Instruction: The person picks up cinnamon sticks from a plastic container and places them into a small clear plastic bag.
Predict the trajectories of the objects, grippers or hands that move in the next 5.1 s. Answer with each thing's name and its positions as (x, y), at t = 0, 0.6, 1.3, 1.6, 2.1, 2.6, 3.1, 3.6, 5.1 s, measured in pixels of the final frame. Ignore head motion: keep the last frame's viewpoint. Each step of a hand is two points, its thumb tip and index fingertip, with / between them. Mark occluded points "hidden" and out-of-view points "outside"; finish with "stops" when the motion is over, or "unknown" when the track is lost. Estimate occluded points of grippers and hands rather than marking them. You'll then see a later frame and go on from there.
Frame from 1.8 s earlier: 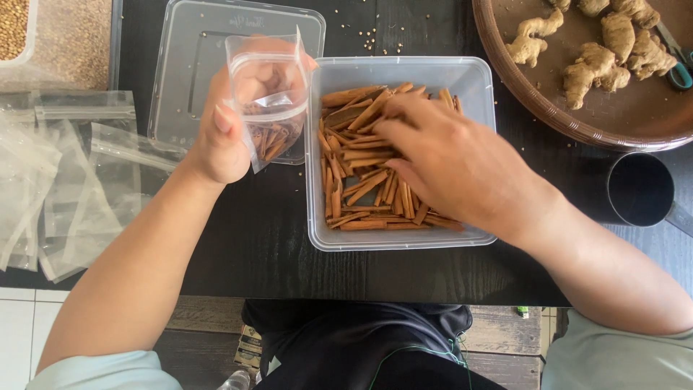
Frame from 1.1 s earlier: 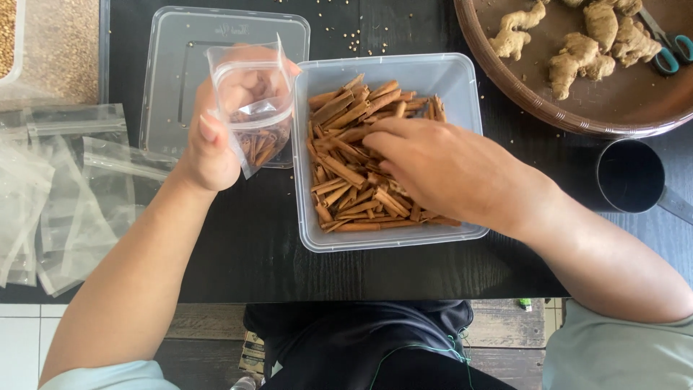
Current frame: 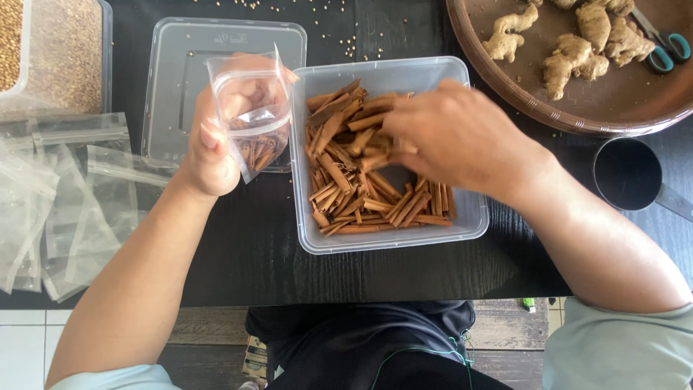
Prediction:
small clear zip bag: (252, 114) (254, 113) (255, 113) (255, 114) (255, 115) (256, 118) (256, 119) (247, 136) (243, 124)
cinnamon stick: hidden hidden (375, 148) (376, 131) (374, 112) (362, 115) (334, 76) hidden hidden
left hand: (210, 129)/(288, 78) (211, 129)/(289, 81) (211, 131)/(288, 80) (214, 131)/(291, 81) (211, 136)/(293, 84) (210, 135)/(296, 90) (208, 140)/(296, 111) (217, 145)/(286, 99) (213, 145)/(292, 92)
right hand: (383, 165)/(402, 144) (416, 162)/(414, 151) (388, 129)/(391, 129) (386, 126)/(391, 120) (398, 112)/(393, 93) (384, 108)/(384, 94) (360, 65)/(364, 60) (269, 92)/(285, 121) (247, 123)/(246, 136)

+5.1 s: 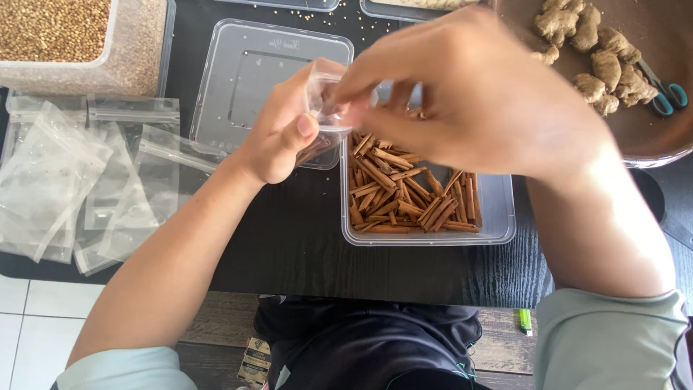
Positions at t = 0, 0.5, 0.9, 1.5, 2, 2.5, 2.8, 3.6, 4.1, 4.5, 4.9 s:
cinnamon stick: hidden hidden hidden hidden hidden hidden hidden hidden (410, 140) (411, 114) (407, 91)
right hand: (345, 107)/(342, 119) (399, 209)/(411, 191) (408, 149)/(432, 155) (423, 216)/(431, 206) (431, 141)/(436, 110) (438, 176)/(449, 172) (425, 153)/(441, 148) (427, 177)/(440, 163) (425, 149)/(414, 138) (420, 131)/(412, 125) (416, 112)/(416, 105)

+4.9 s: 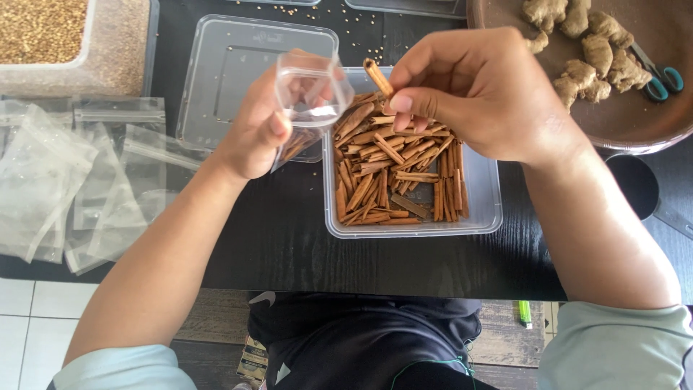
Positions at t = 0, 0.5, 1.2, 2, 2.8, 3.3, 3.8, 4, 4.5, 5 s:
small clear zip bag: (309, 106) (308, 109) (283, 115) (286, 114) (293, 99) (290, 103) (274, 113) (271, 109) (291, 89) (298, 94)
cinnamon stick: (380, 79) (309, 95) hidden hidden hidden hidden hidden hidden hidden hidden
left hand: (284, 121)/(338, 74) (286, 124)/(338, 78) (271, 118)/(328, 94) (274, 122)/(326, 102) (271, 130)/(337, 88) (280, 127)/(334, 93) (273, 148)/(319, 116) (298, 148)/(317, 110) (317, 113)/(317, 103) (322, 126)/(323, 113)
right hand: (390, 100)/(391, 94) (316, 83)/(319, 96) (314, 89)/(323, 118) (319, 102)/(336, 119) (269, 130)/(331, 155) (261, 153)/(330, 155) (288, 139)/(261, 118) (287, 122)/(289, 130) (381, 59)/(354, 53) (377, 194)/(348, 169)

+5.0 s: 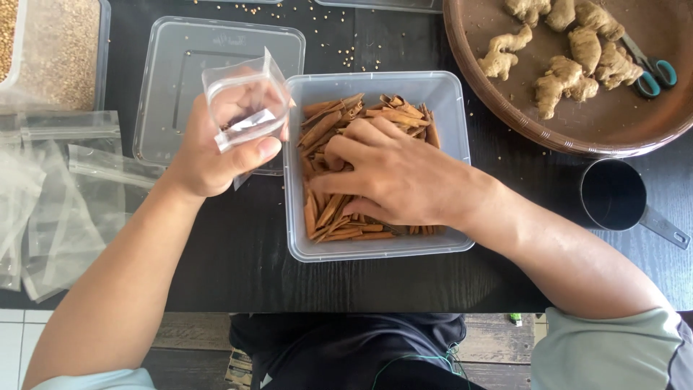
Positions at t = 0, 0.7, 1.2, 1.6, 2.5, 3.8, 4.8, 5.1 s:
small clear zip bag: (248, 110) (248, 108) (254, 110) (255, 109) (258, 109) (238, 128) (223, 151) (221, 143)
cinnamon stick: hidden hidden hidden hidden (336, 146) (230, 113) hidden hidden
left hand: (276, 144)/(280, 129) (277, 144)/(291, 116) (280, 145)/(291, 117) (277, 147)/(285, 127) (277, 151)/(286, 126) (209, 166)/(280, 94) (209, 152)/(251, 135) (197, 160)/(279, 112)
right hand: (346, 210)/(314, 185) (364, 122)/(373, 119) (359, 127)/(367, 106) (362, 157)/(359, 137) (349, 151)/(349, 141) (250, 82)/(241, 105) (267, 113)/(268, 128) (265, 123)/(251, 144)

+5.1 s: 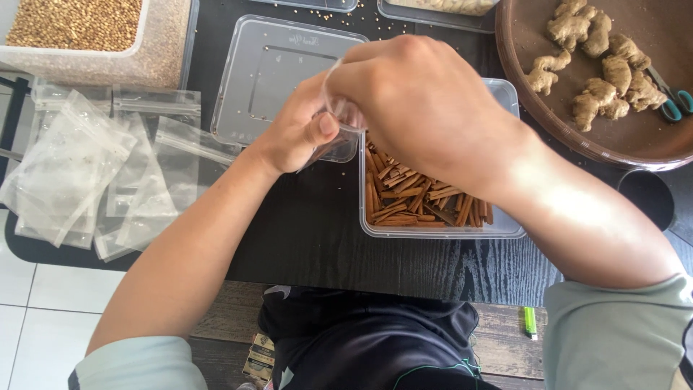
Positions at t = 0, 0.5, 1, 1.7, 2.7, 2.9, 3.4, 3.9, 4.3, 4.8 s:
small clear zip bag: (337, 115) (339, 91) (348, 93) (368, 94) stops
left hand: (331, 122)/(378, 96) (337, 122)/(372, 102) (341, 129)/(384, 102) (354, 113)/(387, 105) (358, 111)/(384, 95) (349, 121)/(376, 73) stops
right hand: (372, 102)/(358, 118) (347, 114)/(385, 143) (343, 119)/(388, 149) (427, 165)/(413, 164) (449, 116)/(452, 111) (433, 129)/(426, 134) (442, 127)/(451, 130) (434, 131)/(438, 141) (418, 165)/(426, 150) (424, 134)/(424, 108)

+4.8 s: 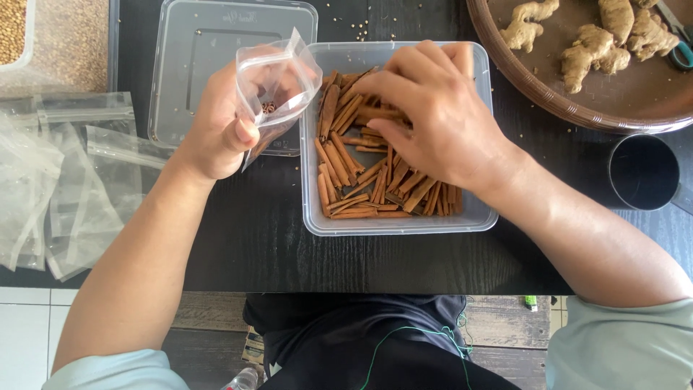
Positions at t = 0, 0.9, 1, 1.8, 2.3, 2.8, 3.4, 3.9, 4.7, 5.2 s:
small clear zip bag: (276, 94) (281, 94) (281, 94) (256, 93) (270, 111) (253, 114) (231, 138) (222, 129) (221, 118) (219, 110)
cinnamon stick: hidden hidden hidden (365, 122) (356, 93) (249, 84) hidden hidden hidden hidden
left hand: (251, 128)/(295, 62) (253, 133)/(298, 59) (255, 132)/(296, 62) (207, 136)/(284, 48) (264, 177)/(301, 69) (215, 129)/(289, 61) (205, 132)/(272, 110) (198, 136)/(258, 102) (209, 141)/(293, 82) (208, 142)/(282, 88)
right hand: (372, 120)/(363, 91) (373, 131)/(384, 136) (388, 158)/(374, 142) (378, 125)/(378, 121) (382, 95)/(380, 77) (258, 53)/(264, 75) (280, 83)/(260, 114) (227, 109)/(258, 139) (241, 124)/(267, 146) (240, 133)/(264, 147)

